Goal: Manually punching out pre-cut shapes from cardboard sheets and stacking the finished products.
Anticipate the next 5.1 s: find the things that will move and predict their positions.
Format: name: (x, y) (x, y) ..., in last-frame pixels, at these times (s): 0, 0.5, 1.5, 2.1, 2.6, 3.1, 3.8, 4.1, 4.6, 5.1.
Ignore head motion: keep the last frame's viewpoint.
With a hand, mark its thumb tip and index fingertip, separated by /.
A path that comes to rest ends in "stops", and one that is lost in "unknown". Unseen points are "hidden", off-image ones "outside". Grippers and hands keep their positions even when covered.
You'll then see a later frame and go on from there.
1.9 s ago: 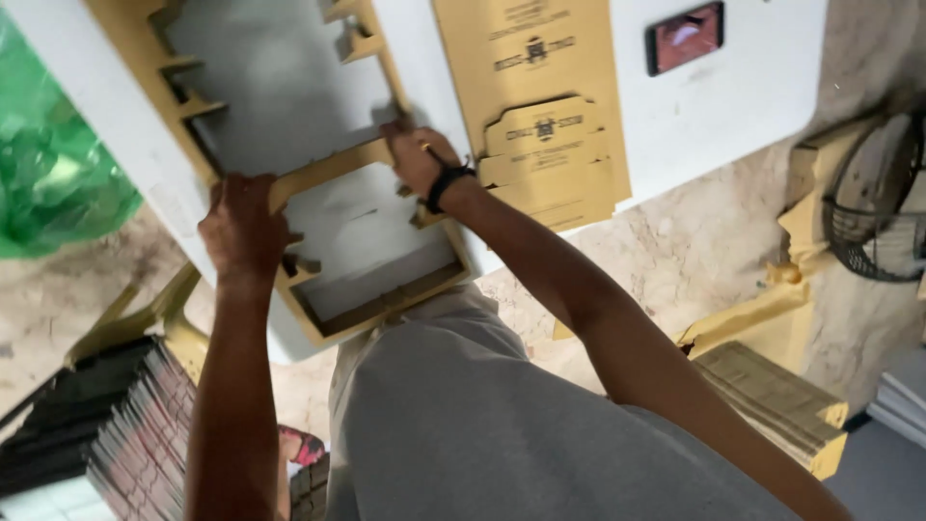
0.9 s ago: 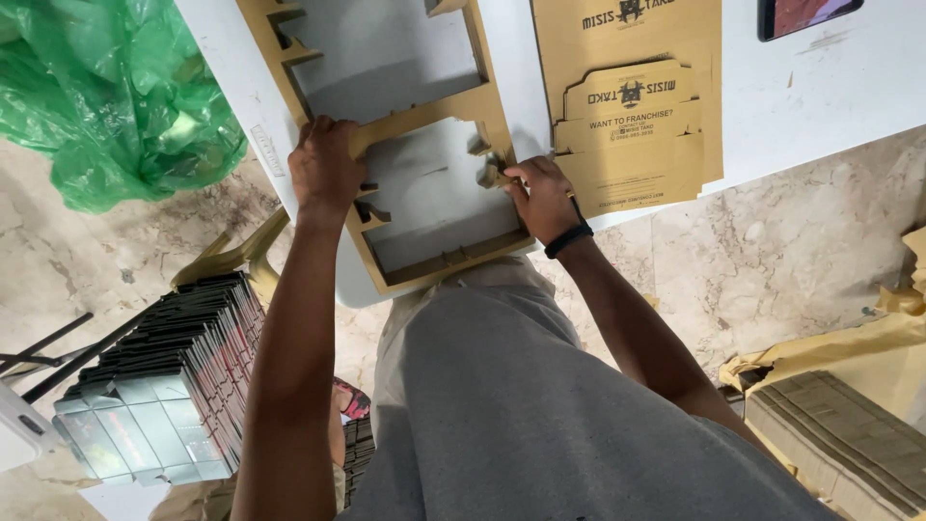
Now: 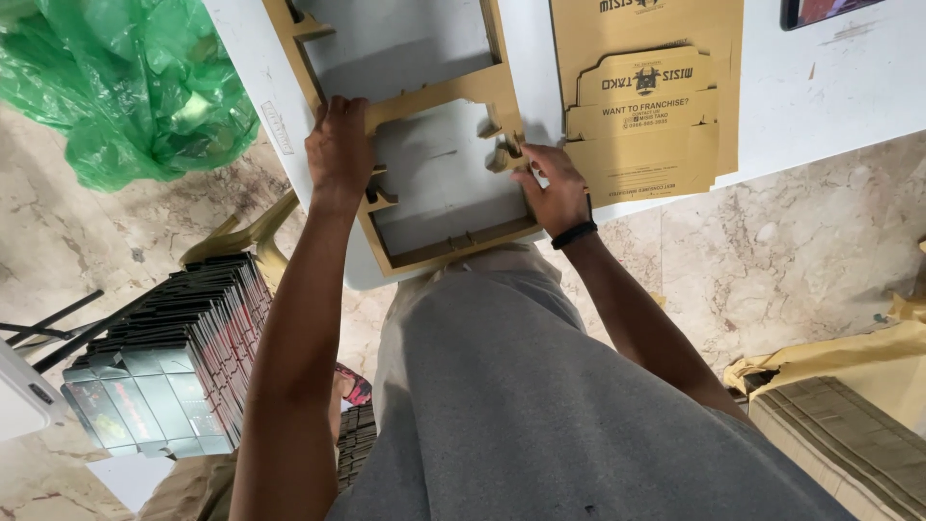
stack of printed box blanks: (641, 123) (641, 123) (643, 132) (652, 157) (638, 140) (671, 163) (722, 150) (695, 144) (735, 174) (716, 168)
left hand: (357, 138)/(363, 112) (388, 146)/(363, 93) (609, 170)/(566, 147) (602, 199)/(593, 193) (584, 172)/(559, 173) (636, 197)/(609, 194) (675, 175)/(654, 157) (647, 182)/(630, 180) (696, 186)/(655, 166) (670, 174)/(646, 180)
right hand: (518, 168)/(521, 146) (619, 199)/(622, 186) (684, 174)/(701, 156) (723, 165)/(715, 152) (696, 174)/(695, 171) (732, 162)/(722, 177) (782, 124)/(781, 103) (759, 131)/(762, 124) (794, 132)/(788, 98) (779, 115)/(769, 105)

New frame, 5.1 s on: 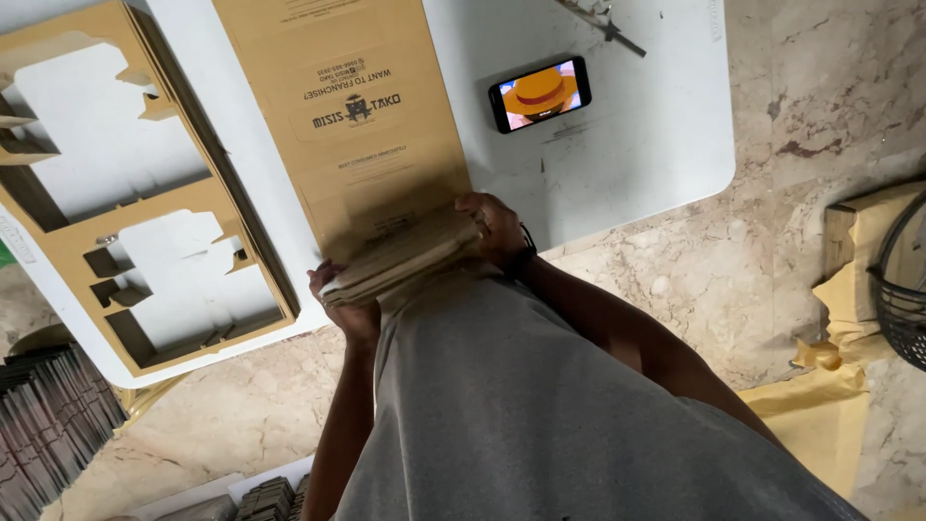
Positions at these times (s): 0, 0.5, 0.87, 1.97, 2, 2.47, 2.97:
stack of printed box blanks: (401, 260) (401, 260) (402, 262) (433, 191) (429, 184) (489, 138) outside
left hand: (350, 270)/(338, 274) (367, 264)/(324, 260) (366, 265)/(347, 263) (394, 254)/(388, 249) (392, 251)/(385, 244) (448, 213)/(428, 196) (389, 231)/(383, 221)
right hand: (473, 208)/(458, 199) (476, 223)/(458, 181) (485, 210)/(459, 201) (531, 200)/(522, 185) (537, 200)/(524, 186) (512, 214)/(508, 186) outside

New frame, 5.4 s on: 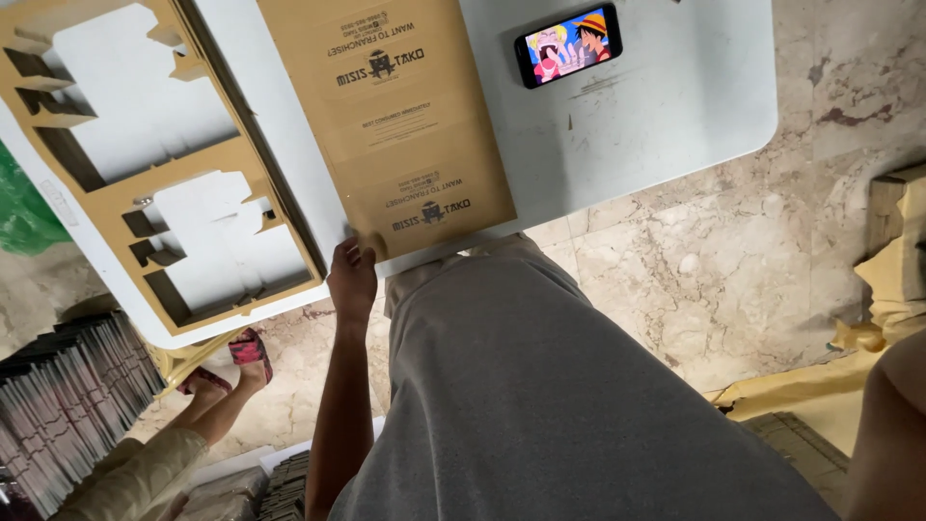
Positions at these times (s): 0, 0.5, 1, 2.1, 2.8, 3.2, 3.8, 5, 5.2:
batch of pre-cut printed cardboard sheets: (383, 80) (352, 111) (319, 115) (367, 69) (341, 129) (320, 113) (341, 73) (342, 80) (333, 79)
left hand: (369, 250)/(355, 239) (367, 255)/(359, 243) (352, 257)/(352, 245) (359, 252)/(353, 248) (337, 248)/(344, 242) (342, 211)/(352, 215) (358, 239)/(359, 251) (348, 247)/(343, 238) (335, 244)/(331, 233)

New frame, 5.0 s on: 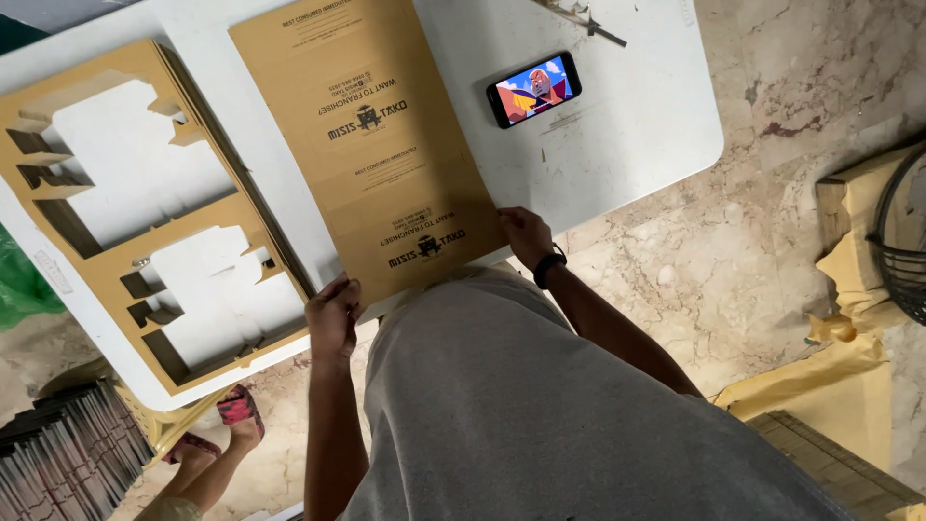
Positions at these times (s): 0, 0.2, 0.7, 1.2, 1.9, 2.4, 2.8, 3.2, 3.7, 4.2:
batch of pre-cut printed cardboard sheets: (370, 130) (368, 131) (368, 127) (371, 129) (367, 123) (337, 83) (357, 107) (366, 118) (372, 128) (378, 138)
left hand: (362, 281)/(355, 274) (351, 279)/(344, 270) (371, 273)/(355, 268) (357, 278)/(347, 269) (325, 239)/(283, 212) (308, 159)/(297, 173) (313, 178)/(324, 204) (322, 195)/(331, 217) (306, 210)/(317, 221) (323, 237)/(314, 221)
right hand: (500, 216)/(499, 210) (504, 203)/(498, 201) (485, 223)/(491, 207) (502, 207)/(497, 202) (471, 153)/(459, 148) (412, 70)/(443, 100) (436, 118)/(462, 139) (439, 136)/(469, 151) (466, 153)/(479, 169) (484, 175)/(483, 144)

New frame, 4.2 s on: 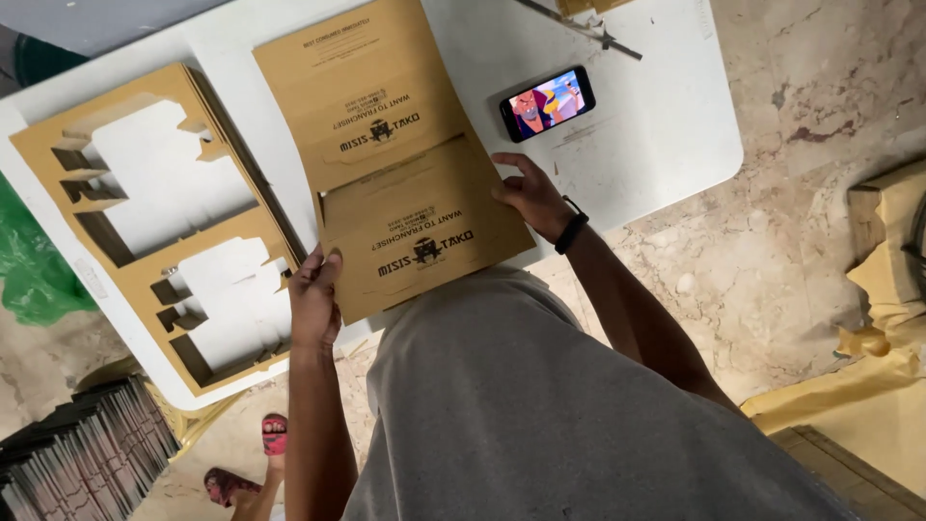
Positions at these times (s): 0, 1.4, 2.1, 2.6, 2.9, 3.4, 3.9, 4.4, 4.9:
left hand: (339, 251)/(332, 234) (393, 323)/(366, 290) (395, 324)/(363, 288) (397, 324)/(363, 285) (398, 330)/(367, 293) (397, 324)/(363, 285) (400, 323)/(364, 286) (404, 307)/(369, 290) (380, 269)/(377, 281)
right hand: (495, 191)/(495, 161) (497, 275)/(480, 239) (505, 276)/(486, 243) (502, 283)/(486, 249) (502, 278)/(487, 248) (501, 278)/(486, 246) (503, 274)/(486, 246) (502, 277)/(486, 244) (404, 255)/(413, 264)

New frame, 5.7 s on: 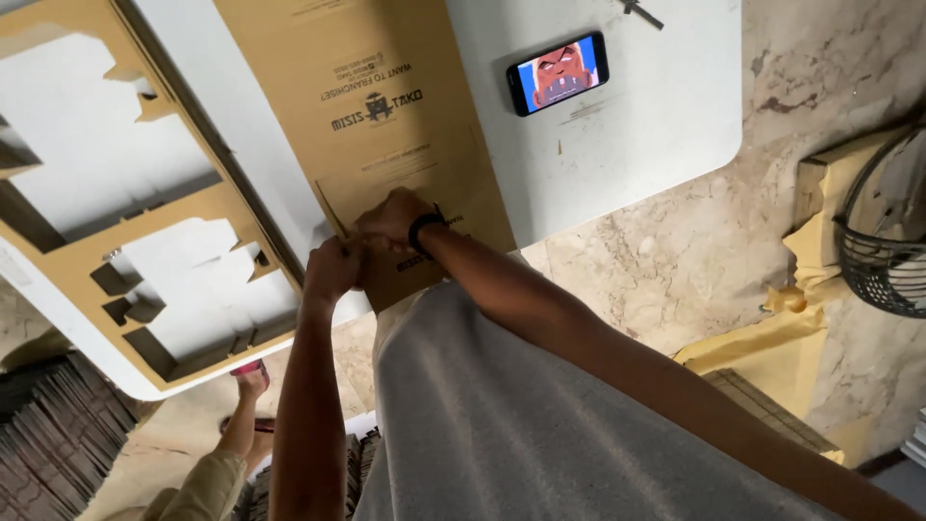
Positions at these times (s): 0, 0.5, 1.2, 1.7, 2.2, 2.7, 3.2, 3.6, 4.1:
batch of pre-cut printed cardboard sheets: (379, 119) (384, 114) (383, 120) (380, 119) (379, 116) (382, 115) (388, 121) (390, 118) (399, 135)
left hand: (366, 240)/(354, 256) (369, 247)/(355, 265) (377, 285)/(372, 286) (379, 286)/(368, 287) (388, 282)/(364, 279) (400, 273)/(385, 280) (408, 265)/(406, 282) (418, 277)/(421, 283) (419, 287)/(413, 297)
right hand: (354, 228)/(381, 245) (358, 226)/(386, 235) (397, 271)/(415, 271) (395, 260)/(408, 268) (384, 260)/(407, 263) (403, 259)/(417, 260) (437, 260)/(445, 250) (434, 265)/(452, 265) (527, 239)/(537, 243)

